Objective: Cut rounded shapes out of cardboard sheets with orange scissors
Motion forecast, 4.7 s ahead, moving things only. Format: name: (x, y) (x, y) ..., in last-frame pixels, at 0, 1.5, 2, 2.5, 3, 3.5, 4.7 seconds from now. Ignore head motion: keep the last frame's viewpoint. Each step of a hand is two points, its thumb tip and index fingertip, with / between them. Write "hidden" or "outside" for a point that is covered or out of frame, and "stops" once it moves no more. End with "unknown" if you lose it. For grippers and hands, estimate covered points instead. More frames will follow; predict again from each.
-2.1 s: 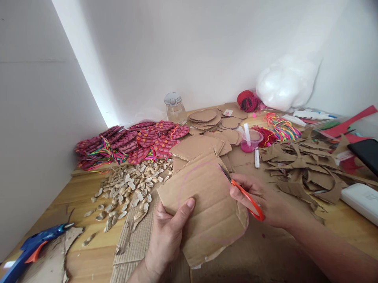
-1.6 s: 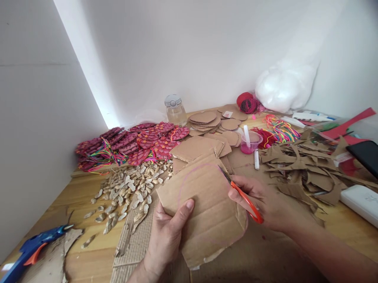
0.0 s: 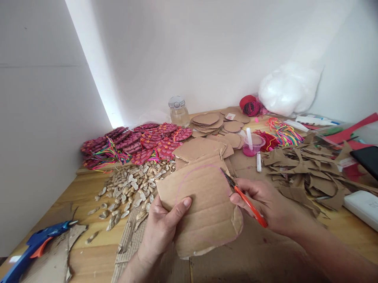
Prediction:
cardboard sheet with pink outline: (202, 206) (201, 206) (199, 206) (197, 207) (195, 207) (195, 212) (193, 213)
left hand: (190, 196)/(178, 179) (191, 196)/(180, 189) (187, 194)/(179, 179) (186, 194)/(179, 182) (185, 198)/(179, 183) (185, 198)/(180, 184) (182, 201)/(180, 182)
right hand: (228, 199)/(247, 206) (232, 194)/(247, 207) (230, 195)/(250, 207) (229, 200)/(246, 210) (230, 203)/(244, 213) (227, 206)/(246, 212) (228, 206)/(239, 216)

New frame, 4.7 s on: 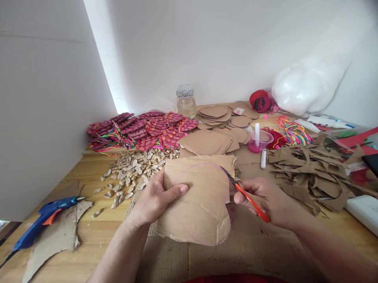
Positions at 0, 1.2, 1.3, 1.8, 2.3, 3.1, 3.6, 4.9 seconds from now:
cardboard sheet with pink outline: (196, 200) (193, 204) (192, 205) (193, 219) (193, 225) (193, 226) (194, 221) (169, 160)
orange scissors: (245, 193) (247, 197) (245, 197) (270, 219) (281, 228) (285, 231) (282, 227) (278, 226)
left hand: (186, 187)/(184, 170) (185, 190)/(183, 173) (183, 190)/(182, 171) (185, 208)/(186, 181) (186, 216)/(189, 179) (188, 222)/(193, 180) (188, 215)/(192, 176) (167, 181)/(154, 161)
right hand: (230, 196)/(240, 207) (232, 203)/(246, 211) (232, 203)/(243, 211) (251, 223)/(271, 230) (255, 236)/(283, 237) (262, 236)/(280, 244) (260, 235)/(273, 241) (255, 211)/(265, 234)

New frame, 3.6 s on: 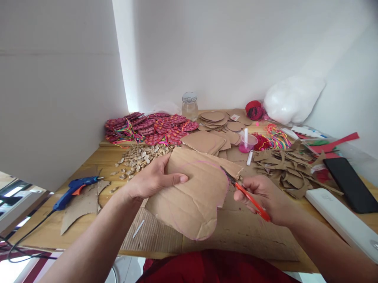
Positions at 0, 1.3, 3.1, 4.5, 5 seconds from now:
cardboard sheet with pink outline: (190, 192) (174, 150) (165, 173) (200, 205) (200, 205)
orange scissors: (246, 193) (242, 191) (299, 152) (244, 189) (257, 205)
left hand: (187, 177)/(191, 159) (174, 160)/(164, 149) (162, 181)/(160, 170) unknown
right hand: (230, 196)/(240, 204) (228, 181)/(235, 199) (285, 149)/(303, 156) (232, 187)/(239, 190) (242, 203)/(247, 203)

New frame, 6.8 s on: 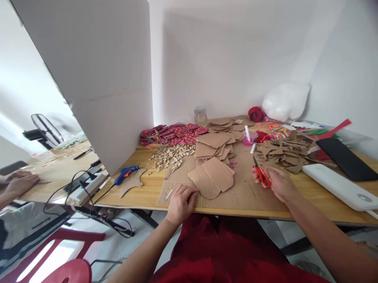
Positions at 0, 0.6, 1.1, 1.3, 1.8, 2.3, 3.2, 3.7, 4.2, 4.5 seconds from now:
cardboard sheet with pink outline: (211, 178) (211, 178) (211, 178) (211, 178) (211, 178) (211, 178) (209, 173) (208, 147) (203, 136) (202, 141)
orange scissors: (260, 173) (259, 171) (261, 167) (260, 168) (258, 170) (254, 174) (238, 169) (242, 149) (238, 143) (225, 153)
left hand: (196, 193)/(199, 192) (197, 193)/(199, 191) (196, 193)/(199, 192) (195, 193)/(199, 191) (195, 193)/(198, 191) (196, 193)/(198, 191) (196, 193)/(198, 190) (198, 154)/(200, 155) (202, 139)/(198, 137) (199, 142)/(197, 141)
right hand: (259, 166)/(256, 172) (259, 176)/(258, 172) (257, 173)/(256, 167) (256, 176)/(256, 169) (254, 178)/(254, 169) (250, 176)/(251, 173) (226, 170)/(232, 171) (228, 149)/(234, 154) (232, 140)/(229, 148) (222, 152)/(226, 157)

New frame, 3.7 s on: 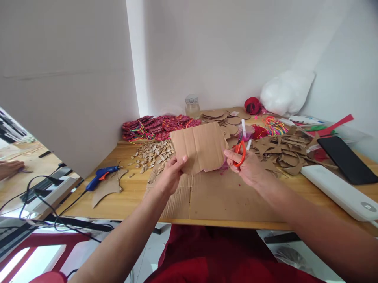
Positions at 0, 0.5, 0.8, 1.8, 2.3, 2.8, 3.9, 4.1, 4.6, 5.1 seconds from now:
cardboard sheet with pink outline: (199, 147) (194, 132) (192, 137) (197, 143) stops
orange scissors: (240, 151) (235, 143) (219, 154) (224, 155) stops
left hand: (187, 156)/(190, 155) (192, 137)/(188, 133) (189, 139)/(186, 137) (193, 144)/(189, 139) (194, 144)/(188, 140) (195, 144)/(190, 141) stops
right hand: (224, 150)/(229, 156) (228, 138)/(224, 147) (215, 152)/(220, 158) (219, 150)/(219, 158) (220, 151)/(224, 161) stops

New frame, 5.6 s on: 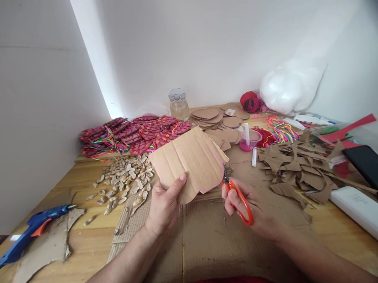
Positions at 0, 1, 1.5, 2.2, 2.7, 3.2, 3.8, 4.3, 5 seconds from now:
right hand: (229, 189)/(228, 200) (227, 190)/(236, 204) (226, 188)/(236, 203) (226, 189)/(236, 204) (226, 189)/(236, 204) (226, 190)/(235, 206) (227, 188)/(236, 205) (228, 189)/(235, 206) (229, 188)/(239, 207)

